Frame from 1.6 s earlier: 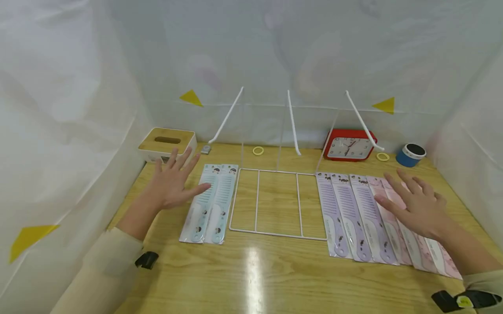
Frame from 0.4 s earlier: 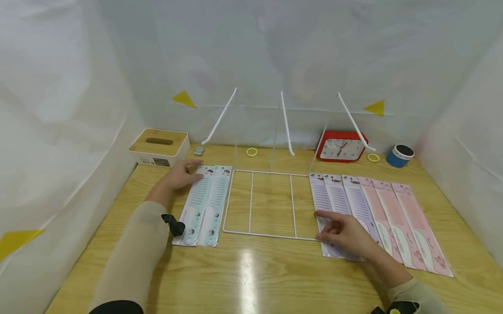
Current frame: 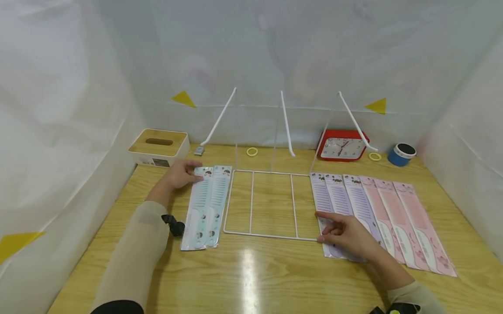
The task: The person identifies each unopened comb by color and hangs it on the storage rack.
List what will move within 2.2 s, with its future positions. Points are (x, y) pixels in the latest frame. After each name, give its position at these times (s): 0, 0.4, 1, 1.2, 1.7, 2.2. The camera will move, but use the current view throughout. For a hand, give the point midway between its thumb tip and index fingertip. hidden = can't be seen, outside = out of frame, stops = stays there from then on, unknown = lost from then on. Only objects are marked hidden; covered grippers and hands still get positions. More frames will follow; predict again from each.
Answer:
light blue comb in clear packaging: (197, 208) (200, 213) (207, 205) (207, 206) (211, 194) (230, 148)
left hand: (204, 171) (197, 167) (183, 160) (190, 152) (201, 140) (222, 110)

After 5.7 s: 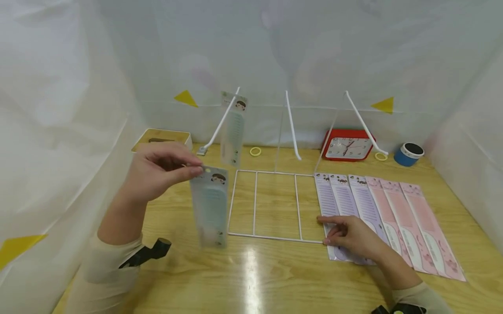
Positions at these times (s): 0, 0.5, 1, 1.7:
light blue comb in clear packaging: (210, 207) (210, 192) (207, 195) (228, 159)
left hand: (201, 171) (201, 149) (198, 146) (220, 117)

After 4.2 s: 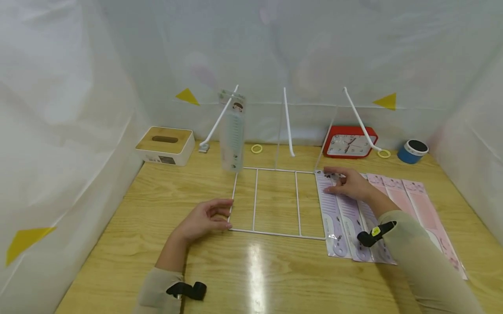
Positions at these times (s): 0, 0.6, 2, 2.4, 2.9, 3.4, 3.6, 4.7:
purple comb in clear packaging: (331, 213) (331, 213) (347, 212) (349, 207) (310, 206) (272, 193) (265, 191) (271, 133)
right hand: (327, 180) (325, 178) (362, 156) (387, 171) (349, 178) (317, 161) (309, 155) (293, 97)

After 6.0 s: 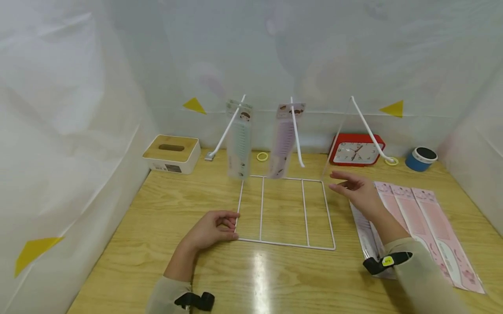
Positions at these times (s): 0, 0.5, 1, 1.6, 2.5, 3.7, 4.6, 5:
purple comb in clear packaging: (364, 230) (364, 230) (365, 230) (363, 229) (333, 222) (293, 181) (286, 149) (286, 151)
right hand: (334, 179) (351, 186) (352, 182) (361, 169) (351, 190) (306, 145) (303, 121) (311, 148)

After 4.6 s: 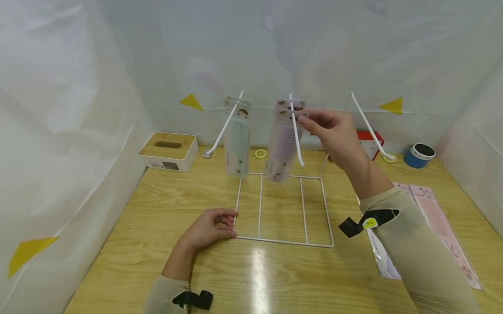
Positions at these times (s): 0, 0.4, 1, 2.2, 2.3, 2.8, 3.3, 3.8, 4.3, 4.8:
purple comb in clear packaging: (381, 255) (381, 255) (381, 255) (378, 230) (378, 230) (374, 233) (346, 225) (303, 203) (298, 194) (290, 172)
right hand: (302, 118) (310, 145) (331, 170) (368, 181) (370, 180) (379, 177) (372, 187) (331, 174) (317, 161) (309, 137)

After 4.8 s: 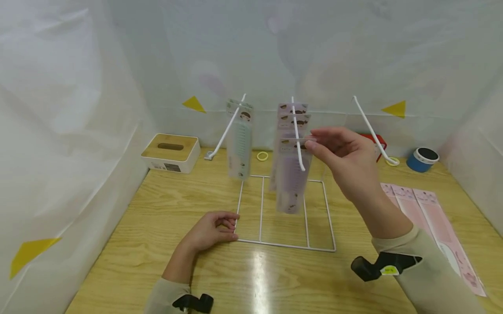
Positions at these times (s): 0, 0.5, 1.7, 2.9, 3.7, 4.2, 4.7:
purple comb in clear packaging: (292, 175) (288, 165) stops
pink comb in clear packaging: (389, 192) (389, 192) (389, 192) (389, 192) (400, 237) (395, 224) (391, 215)
right hand: (312, 140) (308, 127) (349, 182) (386, 189) (384, 182) (396, 168) (416, 171)

